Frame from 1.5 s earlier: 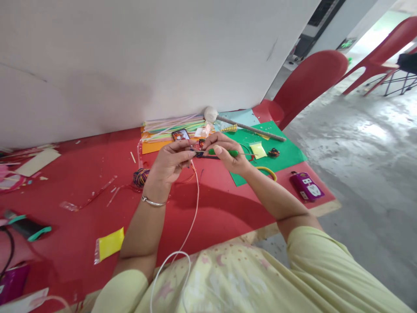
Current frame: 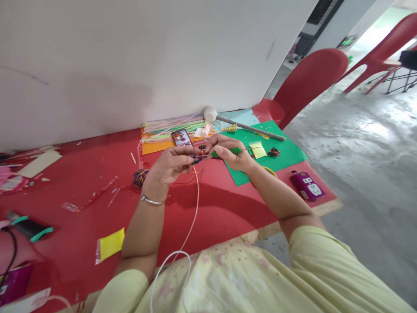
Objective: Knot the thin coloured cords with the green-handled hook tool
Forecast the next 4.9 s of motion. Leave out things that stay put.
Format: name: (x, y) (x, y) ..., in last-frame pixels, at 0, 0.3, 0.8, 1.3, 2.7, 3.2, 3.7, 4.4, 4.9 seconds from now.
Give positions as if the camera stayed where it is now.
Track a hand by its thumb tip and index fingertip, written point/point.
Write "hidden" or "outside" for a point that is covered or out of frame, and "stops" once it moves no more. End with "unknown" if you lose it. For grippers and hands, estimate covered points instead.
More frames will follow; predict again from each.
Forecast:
green-handled hook tool: (225, 152) (227, 150) (213, 152) hidden (209, 152) (205, 150) (205, 153) (203, 144) (204, 143)
dark knotted cord piece: (197, 160) (198, 159) (198, 152) (189, 158) (192, 153) (191, 157) (188, 156) (192, 157) (190, 151)
left hand: (195, 161)/(197, 152) (197, 161)/(198, 152) (195, 146)/(188, 134) (186, 150)/(187, 140) (191, 149)/(186, 145) (186, 149)/(181, 146) (189, 152)/(186, 149) (186, 147)/(182, 140) (182, 141)/(174, 128)
right hand: (215, 149)/(209, 159) (216, 147)/(210, 157) (211, 143)/(198, 151) unknown

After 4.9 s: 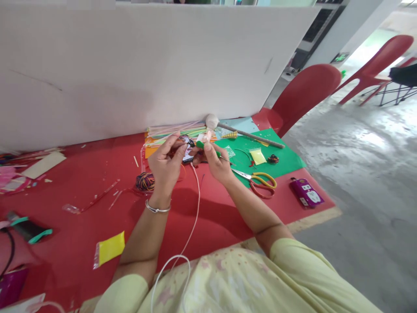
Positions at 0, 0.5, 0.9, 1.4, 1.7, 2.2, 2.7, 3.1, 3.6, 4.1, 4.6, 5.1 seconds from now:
green-handled hook tool: (208, 149) (209, 148) (209, 147) (211, 147) (212, 148) (214, 149) (199, 163) (208, 161) (208, 163) (208, 163) (205, 163) (214, 157)
dark knotted cord piece: (194, 156) (196, 159) (198, 159) (198, 160) (200, 160) (200, 158) (186, 158) (188, 159) (191, 158) (191, 158) (190, 157) (194, 157)
left hand: (187, 146)/(180, 133) (186, 153)/(184, 144) (188, 154)/(185, 145) (187, 155)/(185, 147) (187, 155)/(186, 147) (187, 154)/(186, 146) (184, 149)/(181, 140) (181, 155)/(180, 148) (184, 154)/(182, 147) (185, 153)/(182, 145) (189, 149)/(185, 141) (188, 152)/(187, 143)
right hand: (205, 144)/(194, 152) (205, 139)/(202, 152) (204, 136)/(202, 150) (204, 142)/(202, 154) (204, 144)/(204, 157) (203, 146)/(203, 158) (190, 161)/(188, 157) (198, 165)/(193, 159) (200, 165)/(195, 159) (199, 165)/(195, 159) (196, 161)/(194, 158) (205, 151)/(200, 163)

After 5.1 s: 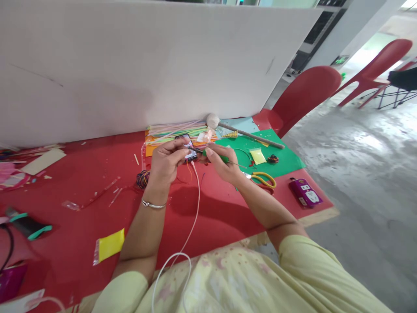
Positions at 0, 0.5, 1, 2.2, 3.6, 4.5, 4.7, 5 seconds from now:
right hand: (207, 150)/(202, 162) (214, 143)/(207, 157) (212, 137)/(207, 153) (210, 142)/(203, 153) (207, 147)/(206, 159) stops

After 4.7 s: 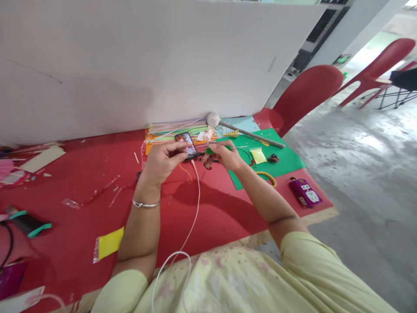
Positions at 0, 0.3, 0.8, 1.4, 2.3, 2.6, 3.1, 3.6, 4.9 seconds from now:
green-handled hook tool: (217, 150) (217, 150) (218, 151) (233, 193) (231, 183) (227, 169) (221, 164) (213, 167) (213, 163)
dark knotted cord piece: (201, 157) (201, 157) (201, 159) (211, 203) (207, 193) (203, 178) (202, 169) (192, 165) (193, 171)
left hand: (191, 153)/(191, 145) (192, 154)/(192, 146) (196, 157)/(194, 146) (203, 208)/(200, 181) (199, 197)/(194, 175) (192, 177)/(191, 160) (188, 166)/(187, 153) (186, 156)/(183, 145) (190, 162)/(189, 149)
right hand: (209, 144)/(207, 157) (209, 145)/(207, 157) (210, 146)/(207, 158) (224, 187)/(216, 198) (223, 179)/(211, 188) (216, 163)/(207, 174) (210, 160)/(205, 171) (199, 165)/(196, 167) (209, 157)/(193, 167)

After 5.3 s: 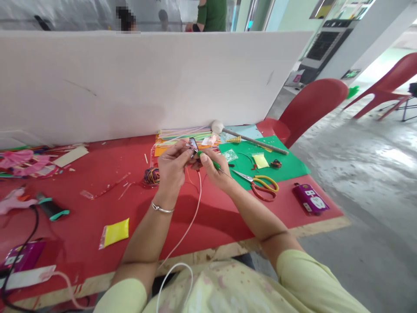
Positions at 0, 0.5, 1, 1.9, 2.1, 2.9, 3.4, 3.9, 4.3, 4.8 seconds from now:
left hand: (194, 150)/(188, 142) (194, 152)/(190, 147) (187, 156)/(185, 150) (195, 156)/(194, 146) (192, 152)/(191, 145) (192, 151)/(192, 147) (196, 152)/(193, 148) (195, 151)/(190, 146) (190, 152)/(188, 147) (190, 153)/(188, 147)
right hand: (201, 156)/(195, 161) (198, 164)/(194, 158) (203, 163)/(194, 155) (207, 151)/(200, 162) (207, 153)/(199, 163) (209, 158)/(197, 159) (209, 156)/(198, 158) (209, 161)/(199, 159) (211, 165)/(201, 155) (209, 167)/(204, 156)

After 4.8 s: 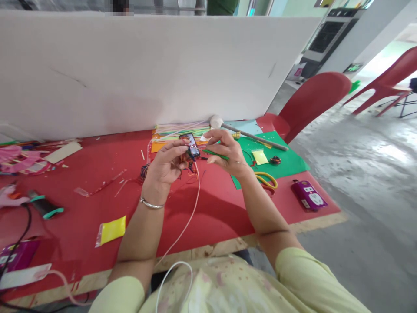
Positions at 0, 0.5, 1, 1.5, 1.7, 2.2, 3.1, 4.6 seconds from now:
green-handled hook tool: (215, 154) (215, 156) (215, 159) (222, 159) (223, 157) (213, 150) (212, 147) (214, 153)
dark knotted cord piece: (190, 160) (189, 161) (188, 163) (189, 169) (193, 171) (193, 159) (191, 157) (186, 157)
left hand: (188, 149)/(185, 143) (189, 151)/(186, 146) (186, 153)/(184, 148) (189, 163)/(190, 157) (190, 165)/(193, 160) (189, 152)/(189, 144) (187, 147)/(185, 142) (185, 143)/(183, 145)
right hand: (207, 165)/(202, 153) (205, 164)/(203, 154) (206, 163)/(205, 156) (214, 165)/(209, 166) (217, 158)/(215, 166) (208, 142)/(200, 147) (207, 136)/(199, 140) (204, 148)/(201, 156)

